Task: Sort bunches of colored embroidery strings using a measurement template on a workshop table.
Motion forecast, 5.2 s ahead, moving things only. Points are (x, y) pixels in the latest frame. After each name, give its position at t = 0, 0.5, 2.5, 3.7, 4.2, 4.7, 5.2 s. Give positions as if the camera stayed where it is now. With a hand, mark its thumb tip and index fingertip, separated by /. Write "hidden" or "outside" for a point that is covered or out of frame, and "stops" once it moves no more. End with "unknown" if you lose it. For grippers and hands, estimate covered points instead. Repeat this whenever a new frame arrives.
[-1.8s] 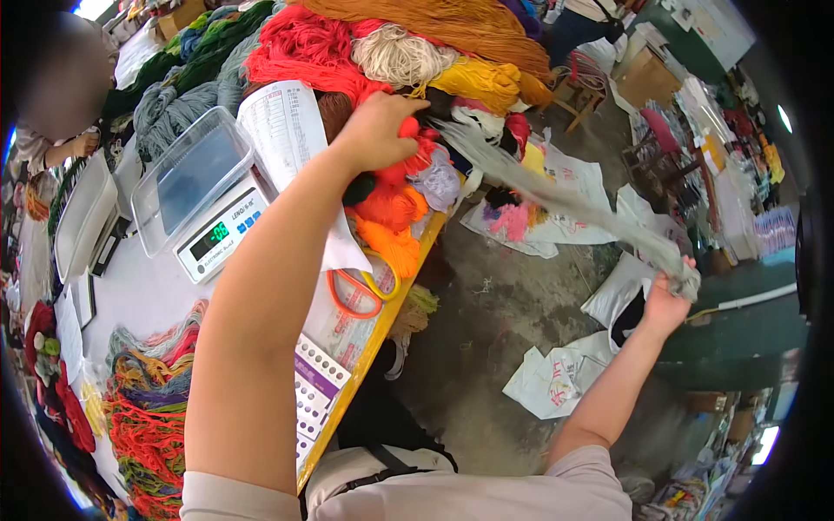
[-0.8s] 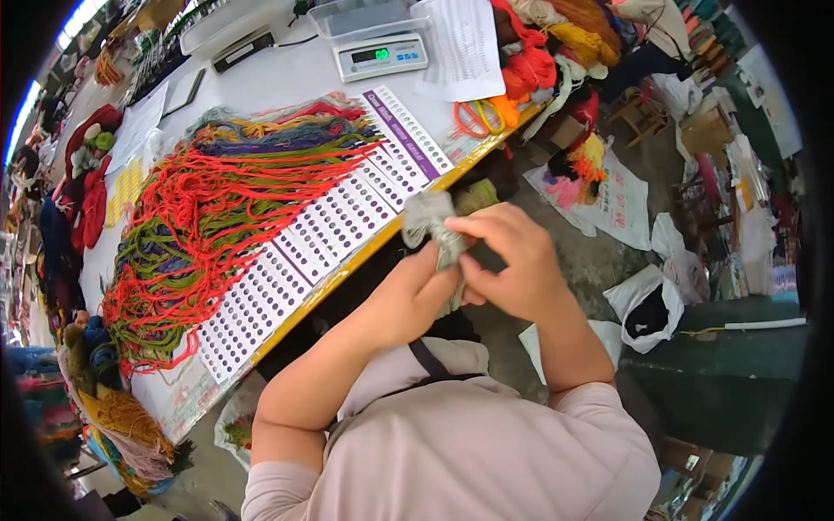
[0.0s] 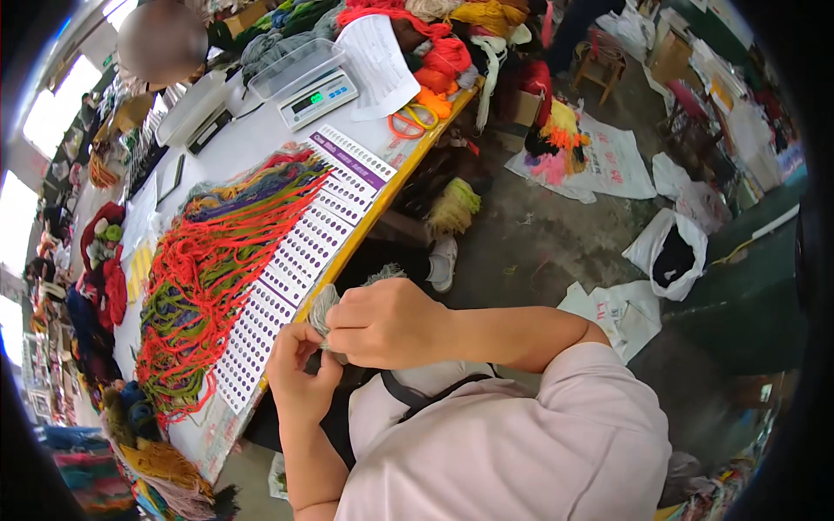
large grey thread bundle: (326, 310) (324, 353) hidden (240, 415) (229, 435) (228, 440) (230, 433)
left hand: (330, 350)/(317, 340) (308, 350)/(316, 337) (231, 464)/(238, 439) (245, 415)/(239, 399) (239, 422)/(225, 406) (219, 438)/(217, 417) (233, 427)/(219, 409)
right hand: (348, 344)/(350, 340) (346, 365)/(339, 358) unknown

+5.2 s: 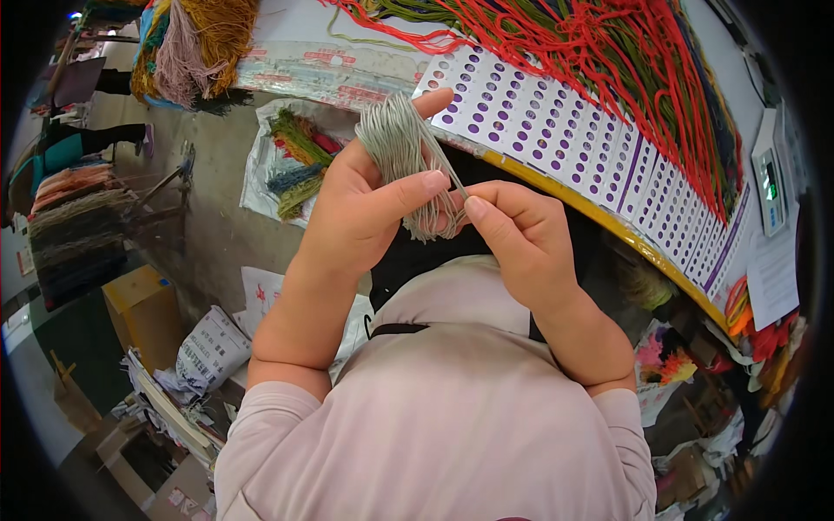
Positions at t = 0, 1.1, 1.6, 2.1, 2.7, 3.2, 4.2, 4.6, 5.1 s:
left hand: (441, 181)/(438, 102) (415, 191)/(438, 113) (435, 206)/(435, 118) (445, 193)/(442, 117) (439, 170)/(446, 110) (399, 136)/(442, 109) (408, 161)/(439, 115) (411, 167)/(437, 111) (424, 185)/(430, 110)
right hand: (472, 205)/(451, 208) (485, 216)/(469, 207) (460, 226)/(449, 206) (461, 209)/(456, 199) (460, 216)/(470, 209) (444, 220)/(450, 206) (450, 204)/(446, 179) (441, 211)/(444, 207) (439, 215)/(443, 214)

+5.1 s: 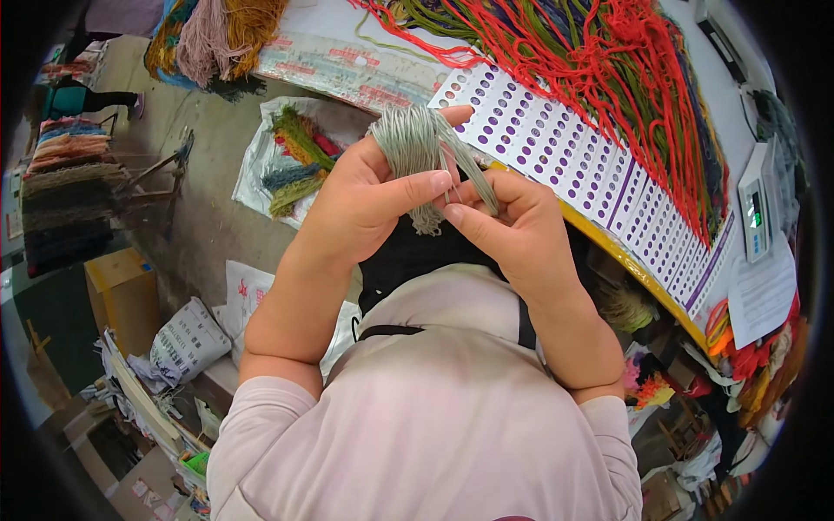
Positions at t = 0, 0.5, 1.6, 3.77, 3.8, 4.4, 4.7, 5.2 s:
large grey thread bundle: (413, 146) (422, 142) (416, 147) (407, 147) (407, 147) (407, 146) (400, 137) (408, 163)
left hand: (445, 178)/(452, 115) (455, 171)/(461, 111) (447, 174)/(460, 114) (454, 176)/(454, 114) (455, 177)/(455, 114) (457, 183)/(452, 116) (443, 159)/(454, 114) (383, 121)/(454, 124)
right hand: (451, 210)/(453, 211) (485, 191)/(453, 212) (484, 204)/(454, 208) (489, 195)/(475, 199) (489, 196)/(474, 200) (444, 211)/(448, 199) (434, 213)/(443, 218) (444, 193)/(444, 190)

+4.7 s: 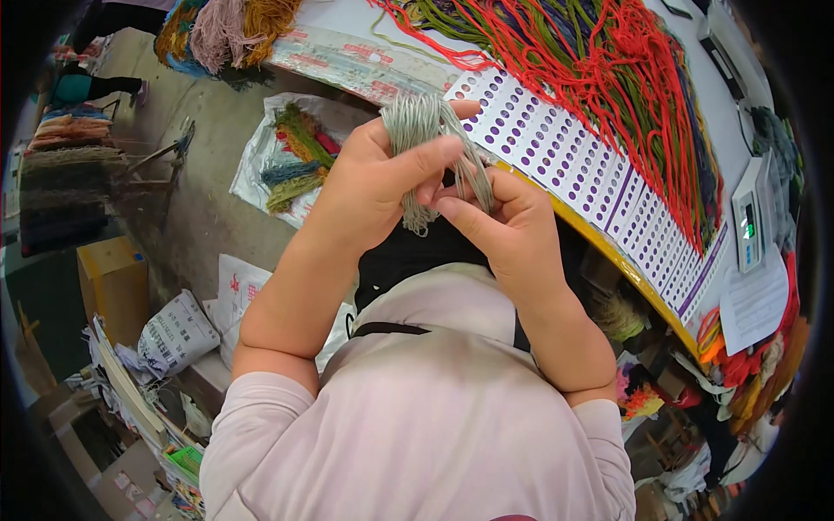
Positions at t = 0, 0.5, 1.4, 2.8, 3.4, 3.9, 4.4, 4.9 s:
large grey thread bundle: (414, 128) (422, 152) (390, 136) (277, 54) (379, 30) (437, 52) (413, 32) (421, 22)
thin grey thread bunch: hidden hidden hidden (700, 151) (603, 134) (598, 124) (578, 125) (494, 75)
left hand: (457, 149)/(466, 110) (403, 107)/(467, 118) (396, 135)/(438, 115) (303, 23)/(324, 17) outside (479, 73)/(484, 82) (445, 43)/(445, 48) (468, 44)/(475, 36)
right hand: (443, 202)/(451, 208) (455, 182)/(454, 181) (431, 184)/(431, 185) (779, 166)/(765, 143) (515, 89)/(512, 105) (492, 77)/(497, 86) (497, 96)/(500, 82) (508, 83)/(515, 71)

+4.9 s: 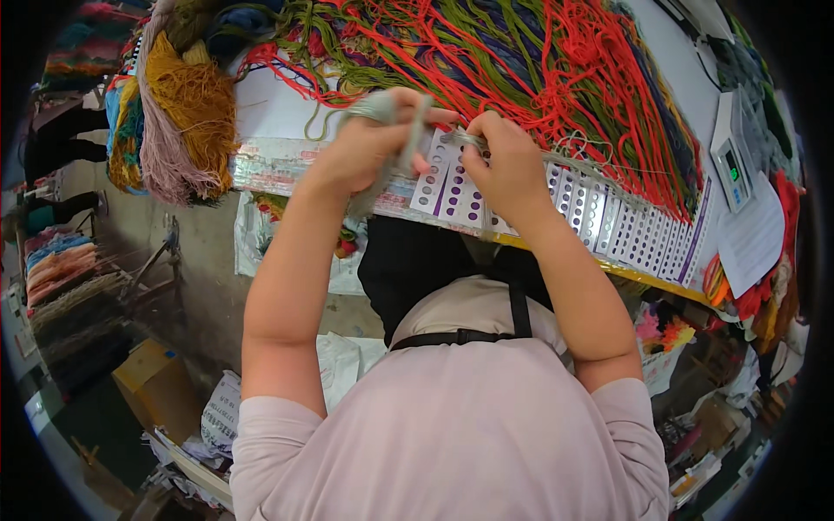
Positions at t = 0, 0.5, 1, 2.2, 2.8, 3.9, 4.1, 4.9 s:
large grey thread bundle: (369, 115) (223, 125) (324, 172) (362, 227) (356, 225) (346, 219) (349, 218) (360, 221)
thin grey thread bunch: (456, 138) (325, 90) (360, 115) stops
left hand: (423, 126)/(427, 110) (218, 38)/(212, 45) (334, 135)/(365, 117) (414, 244)/(416, 179) (408, 249)/(413, 178) (401, 237)/(395, 172) (379, 216)/(401, 165) (360, 201)/(411, 168)
right hand: (473, 147)/(477, 134) (472, 149)/(472, 138) (466, 157)/(466, 145) (453, 253)/(438, 257) (444, 252)/(432, 250) (434, 256)/(431, 252) (438, 246)/(430, 224) (410, 263)/(408, 244)

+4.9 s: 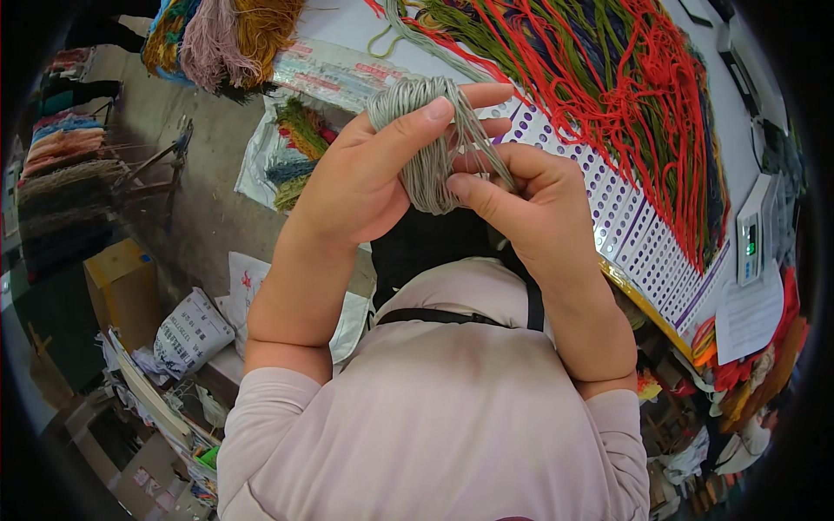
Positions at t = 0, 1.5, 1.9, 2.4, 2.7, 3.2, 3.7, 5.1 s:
large grey thread bundle: (417, 124) (171, 145) (217, 103) (122, 133) (199, 159) (436, 85) (494, 89) (395, 61)
thin grey thread bunch: hidden (761, 333) (762, 270) (737, 244) (716, 225) (662, 187) (635, 165) (494, 81)
left hand: (434, 93)/(486, 93) (113, 115)/(108, 126) (172, 58)/(189, 32) (81, 124)/(85, 114) (143, 138)/(151, 120) (489, 98)/(492, 93) (521, 117)/(519, 124) (441, 2)/outside
right hand: (456, 187)/(455, 171) (770, 344)/(769, 331) (796, 286)/(795, 255) unknown

